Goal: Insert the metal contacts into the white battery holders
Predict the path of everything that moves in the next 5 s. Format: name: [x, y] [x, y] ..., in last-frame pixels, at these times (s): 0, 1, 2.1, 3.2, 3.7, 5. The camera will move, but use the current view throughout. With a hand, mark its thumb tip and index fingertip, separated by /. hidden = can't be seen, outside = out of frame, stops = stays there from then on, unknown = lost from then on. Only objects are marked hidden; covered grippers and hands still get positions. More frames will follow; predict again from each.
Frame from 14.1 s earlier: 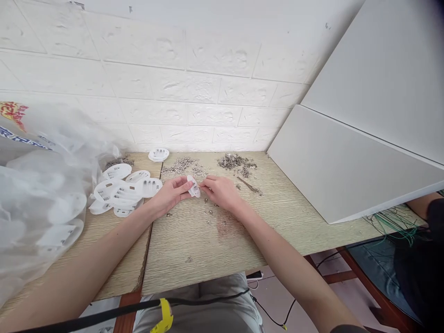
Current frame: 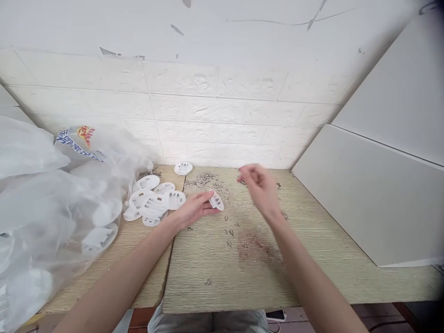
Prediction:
white round battery holder: [216, 201] [217, 200] [213, 199] [214, 223] stops
thin wooden stick: hidden [225, 197] hidden [225, 200] [224, 200] [230, 189]
left hand: [214, 192]/[219, 197] [214, 194]/[219, 194] [216, 200]/[215, 198] [217, 213]/[216, 212] [216, 217]/[215, 215] [214, 212]/[213, 214]
right hand: [239, 175]/[236, 179] [225, 197]/[223, 203] [220, 200]/[218, 203] [217, 212]/[219, 210] [217, 216]/[218, 214] [227, 195]/[228, 191]

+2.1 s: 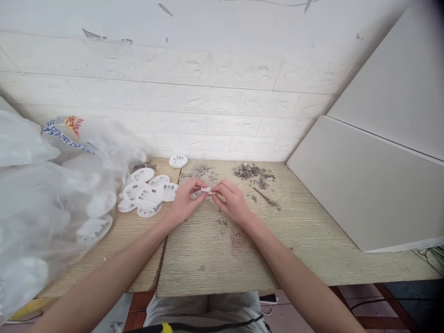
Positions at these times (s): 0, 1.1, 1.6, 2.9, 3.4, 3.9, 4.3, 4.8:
white round battery holder: [206, 191] [206, 214] [206, 214] [206, 214] [206, 214] [206, 214] [210, 209] [211, 205]
thin wooden stick: hidden [219, 192] [218, 191] [224, 181] [219, 184] [226, 179] [218, 187] [215, 188]
left hand: [209, 191]/[208, 189] [211, 204]/[210, 203] [210, 208]/[209, 206] [208, 203]/[207, 206] [208, 200]/[207, 204] [208, 197]/[207, 198] [207, 200]/[207, 196] [210, 198]/[206, 189]
right hand: [213, 192]/[211, 194] [211, 204]/[212, 202] [211, 207]/[212, 205] [222, 187]/[222, 183] [218, 186]/[217, 185] [222, 183]/[219, 187] [212, 195]/[209, 196] [211, 195]/[211, 198]

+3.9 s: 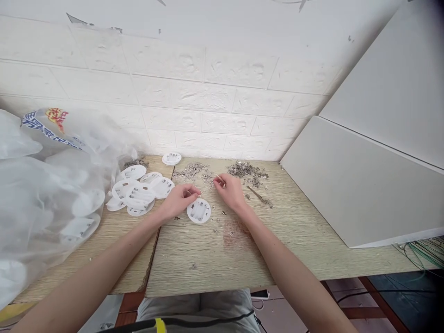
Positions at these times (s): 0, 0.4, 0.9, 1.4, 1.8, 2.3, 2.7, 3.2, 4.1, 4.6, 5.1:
white round battery holder: [199, 211] [202, 207] [203, 204] [205, 198] [207, 195] [206, 195] [203, 196] [196, 189] [193, 186] [195, 188] [196, 189]
thin wooden stick: [220, 178] [212, 185] [209, 186] [214, 185] [219, 182] [219, 183] [216, 186] [227, 178] [232, 178] [210, 189] [211, 190]
left hand: [201, 195]/[200, 197] [200, 198]/[201, 194] [203, 196]/[200, 187] [206, 208]/[205, 184] [208, 203]/[205, 184] [208, 197]/[210, 182] [206, 193]/[207, 182] [196, 180]/[203, 184] [192, 176]/[198, 179] [193, 178]/[199, 180] [195, 177]/[199, 183]
right hand: [215, 182]/[213, 185] [206, 193]/[202, 194] [205, 193]/[204, 196] [210, 190]/[209, 192] [209, 187]/[209, 189] [208, 186]/[210, 191] [208, 186]/[213, 197] [222, 182]/[221, 186] [227, 180]/[231, 187] [211, 189]/[208, 193] [211, 190]/[207, 192]

